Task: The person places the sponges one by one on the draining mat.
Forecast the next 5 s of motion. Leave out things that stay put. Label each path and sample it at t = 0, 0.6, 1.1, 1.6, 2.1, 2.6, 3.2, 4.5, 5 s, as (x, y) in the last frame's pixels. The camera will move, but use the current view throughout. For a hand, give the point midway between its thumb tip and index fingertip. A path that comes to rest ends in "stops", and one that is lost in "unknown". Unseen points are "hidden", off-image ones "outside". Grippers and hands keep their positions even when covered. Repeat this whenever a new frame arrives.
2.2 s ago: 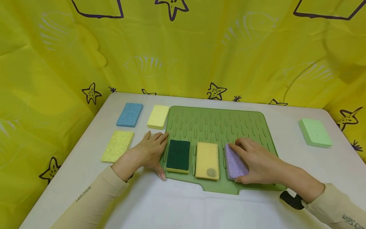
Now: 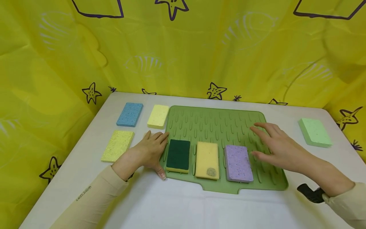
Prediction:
mint green sponge: (315, 132) (315, 132) (315, 132) (311, 130) (308, 128) (309, 128) (309, 128) (305, 127) (300, 126)
right hand: (255, 140) (272, 132) (285, 130) (297, 129) (308, 128) (308, 128) (311, 128) (303, 126) (299, 126)

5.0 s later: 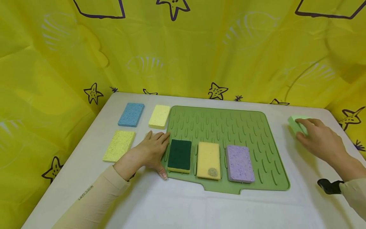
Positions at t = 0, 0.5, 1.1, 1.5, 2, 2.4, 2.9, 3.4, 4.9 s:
mint green sponge: (302, 127) (295, 127) (287, 131) (280, 137) (276, 142) (271, 150) (267, 157) (268, 162) (269, 164)
right hand: (301, 126) (295, 126) (287, 131) (280, 136) (277, 141) (272, 148) (267, 154) (262, 160) (274, 146)

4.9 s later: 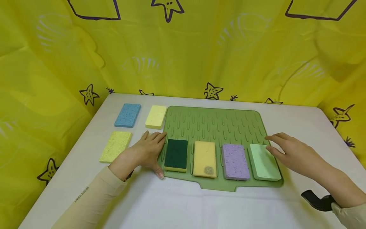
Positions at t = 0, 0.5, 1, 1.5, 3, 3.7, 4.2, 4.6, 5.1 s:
beige sponge: hidden hidden hidden (151, 150) (150, 145) (159, 131) (174, 127) (187, 126) (199, 125)
right hand: (268, 143) (269, 132) (266, 129) stops

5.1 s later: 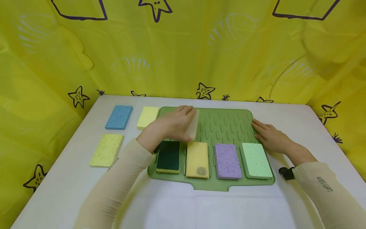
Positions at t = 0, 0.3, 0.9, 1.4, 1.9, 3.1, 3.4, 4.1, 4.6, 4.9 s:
beige sponge: (191, 125) (198, 125) (213, 126) (224, 125) (235, 127) (249, 128) (250, 129) (250, 129) (245, 128) (245, 128)
left hand: (197, 123) (204, 124) (220, 131) (229, 128) (242, 128) (256, 128) (257, 130) (259, 128) (250, 122) (243, 121)

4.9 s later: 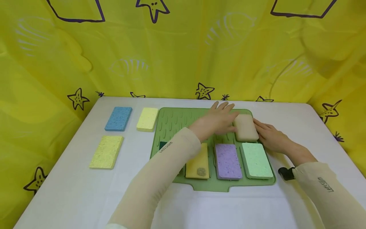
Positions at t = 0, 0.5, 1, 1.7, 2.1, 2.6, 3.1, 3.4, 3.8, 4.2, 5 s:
left hand: (242, 121) (233, 118) (220, 119) (196, 120) (182, 119) (170, 120) (162, 118) (159, 117) (158, 115) stops

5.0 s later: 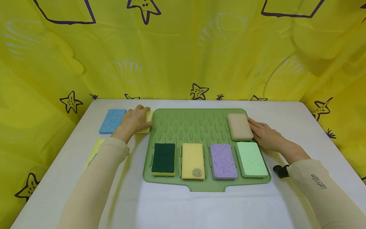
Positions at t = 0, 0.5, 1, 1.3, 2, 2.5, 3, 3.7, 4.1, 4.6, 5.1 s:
pale yellow sponge: (145, 121) (149, 119) (160, 119) (164, 120) (175, 119) (184, 121) (191, 122) (199, 125) (204, 126) (210, 128) (216, 128)
left hand: (153, 115) (157, 112) (168, 112) (172, 112) (184, 112) (194, 114) (202, 116) (212, 119) (217, 120) (223, 121) (227, 123)

